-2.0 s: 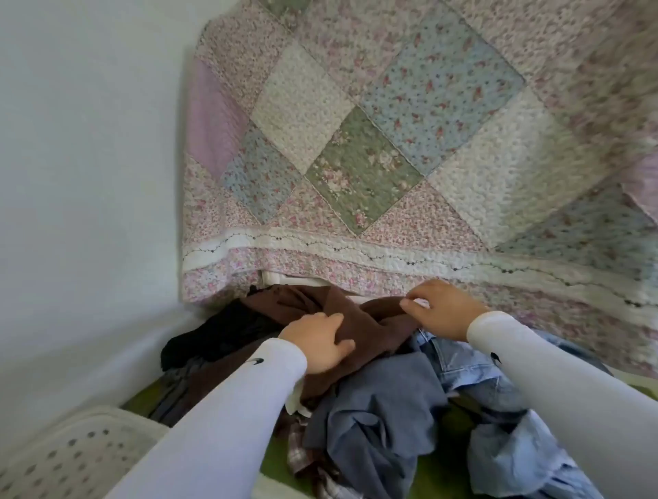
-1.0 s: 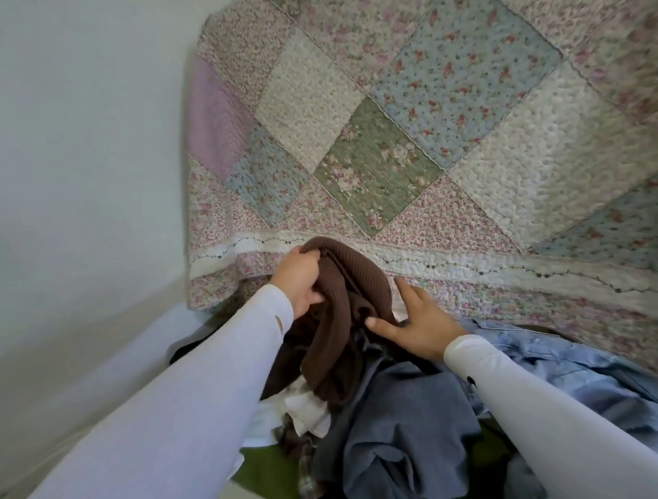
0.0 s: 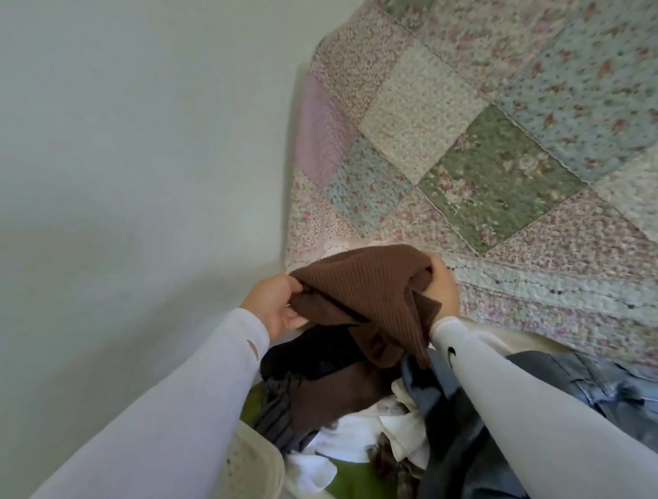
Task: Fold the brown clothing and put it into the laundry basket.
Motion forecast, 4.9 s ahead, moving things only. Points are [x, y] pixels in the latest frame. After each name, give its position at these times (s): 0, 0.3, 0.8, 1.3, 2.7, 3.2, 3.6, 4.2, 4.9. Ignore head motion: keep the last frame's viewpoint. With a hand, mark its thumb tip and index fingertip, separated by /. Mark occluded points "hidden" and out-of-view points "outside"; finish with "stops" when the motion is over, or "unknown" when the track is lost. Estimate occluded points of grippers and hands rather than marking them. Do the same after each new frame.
brown ribbed sweater: [368, 298] [360, 300] [337, 290] [332, 287] [226, 286] [144, 303] [90, 382] outside outside
left hand: [301, 296]/[309, 283] [354, 286]/[310, 245] [356, 325]/[317, 263] [328, 304]/[306, 253] [197, 286]/[164, 277] [154, 328]/[117, 300] [103, 411]/[100, 357] outside outside
right hand: [407, 273]/[406, 257] [374, 254]/[377, 225] [335, 238]/[324, 215] [333, 223]/[321, 221] [273, 290]/[258, 293] [151, 287]/[167, 285] [88, 349]/[95, 364] [84, 482]/outside outside

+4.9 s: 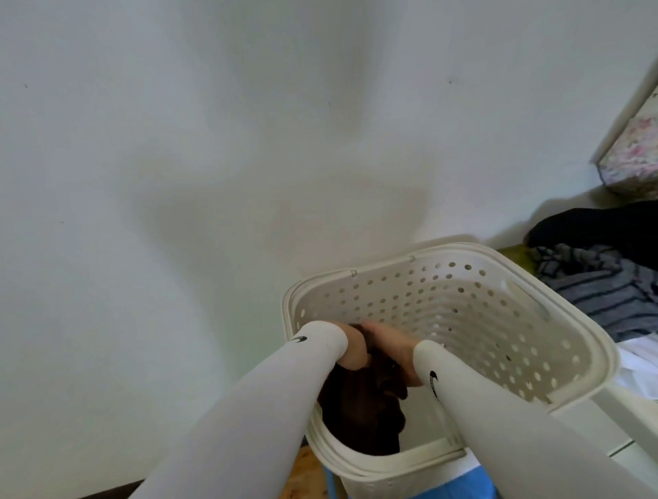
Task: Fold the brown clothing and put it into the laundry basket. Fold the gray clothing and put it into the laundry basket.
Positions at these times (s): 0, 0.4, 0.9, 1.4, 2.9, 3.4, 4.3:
left hand: [365, 349]/[355, 347] [340, 349]/[337, 355] [423, 243]/[395, 226] [621, 217]/[565, 190] outside unknown
right hand: [357, 326]/[348, 349] [371, 319]/[367, 359] [506, 232]/[506, 231] outside unknown

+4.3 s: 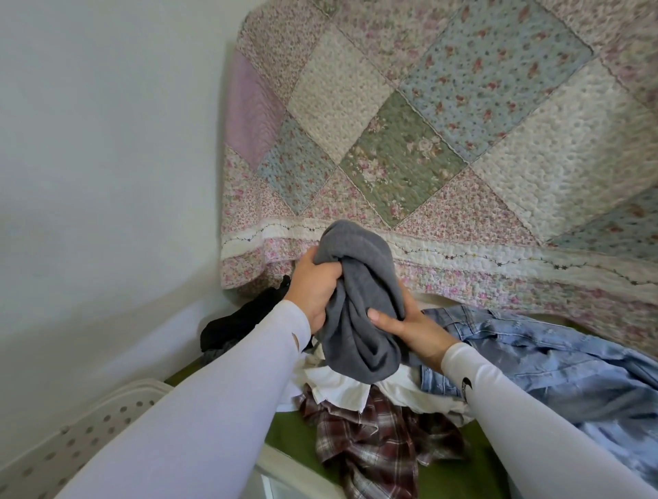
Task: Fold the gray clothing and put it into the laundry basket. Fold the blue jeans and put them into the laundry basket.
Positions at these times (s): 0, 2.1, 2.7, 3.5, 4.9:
gray garment: [358, 300] [174, 318] [41, 446] outside hidden
left hand: [344, 268]/[350, 251] [165, 315]/[160, 299] [32, 443]/outside outside/[37, 465] [273, 335]/[266, 306]
right hand: [366, 314]/[376, 273] [198, 303]/[176, 318] [60, 436]/[70, 427] outside/[91, 478] [346, 340]/[356, 313]

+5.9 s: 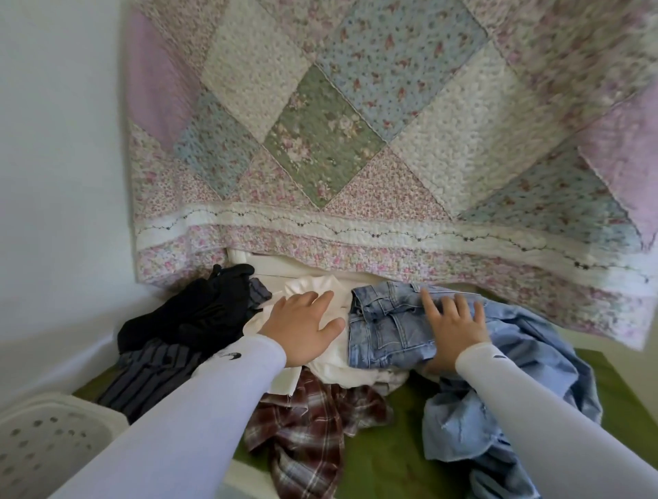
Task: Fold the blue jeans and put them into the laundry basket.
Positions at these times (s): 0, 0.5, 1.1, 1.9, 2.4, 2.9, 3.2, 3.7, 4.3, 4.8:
blue jeans: [504, 355] [498, 353] [458, 322] [375, 323] [371, 307] [369, 303] [369, 304] [361, 305] [358, 283] [327, 261]
left hand: [341, 318]/[331, 291] [347, 323]/[337, 294] [341, 260]/[323, 267] [328, 272]/[338, 274] [310, 199]/[331, 217] [328, 210]/[263, 199] [327, 238]/[267, 207] [303, 199]/[251, 187] [274, 185]/[288, 205] [261, 200]/[272, 193]
right hand: [416, 362]/[426, 286] [430, 317]/[421, 305] [426, 231]/[438, 234] [353, 217]/[346, 241] [353, 227]/[382, 184] [363, 181]/[370, 176] [373, 185]/[362, 201] [363, 230]/[370, 199] [324, 202]/[333, 187] [312, 154]/[326, 149]

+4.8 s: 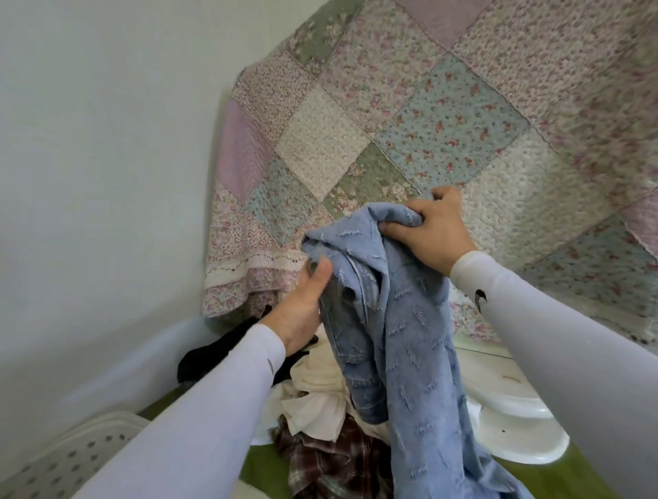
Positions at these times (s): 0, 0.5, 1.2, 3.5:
blue jeans: [396, 319] [373, 307] [333, 295] [281, 332]
left hand: [342, 265]/[337, 252] [394, 319]/[357, 284] [323, 255]/[291, 236] [263, 326]/[267, 321]
right hand: [377, 224]/[389, 220] [356, 210]/[357, 223] [392, 280]/[393, 319] [333, 267]/[276, 283]

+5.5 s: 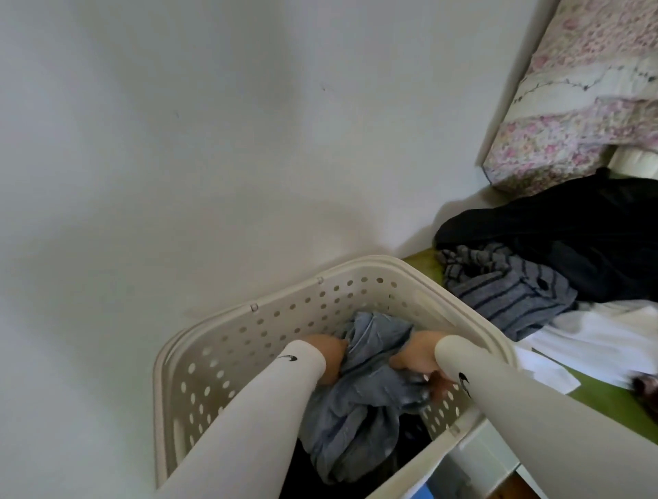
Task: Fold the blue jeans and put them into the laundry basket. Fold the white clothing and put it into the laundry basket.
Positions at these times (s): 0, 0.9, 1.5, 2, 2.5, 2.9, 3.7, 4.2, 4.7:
blue jeans: [362, 396] [369, 404] [369, 410] [366, 378] stops
left hand: [339, 374]/[341, 355] [362, 422]/[370, 344] [365, 422]/[368, 355] [366, 348]/[353, 297] [568, 307]/[521, 242] outside outside outside unknown

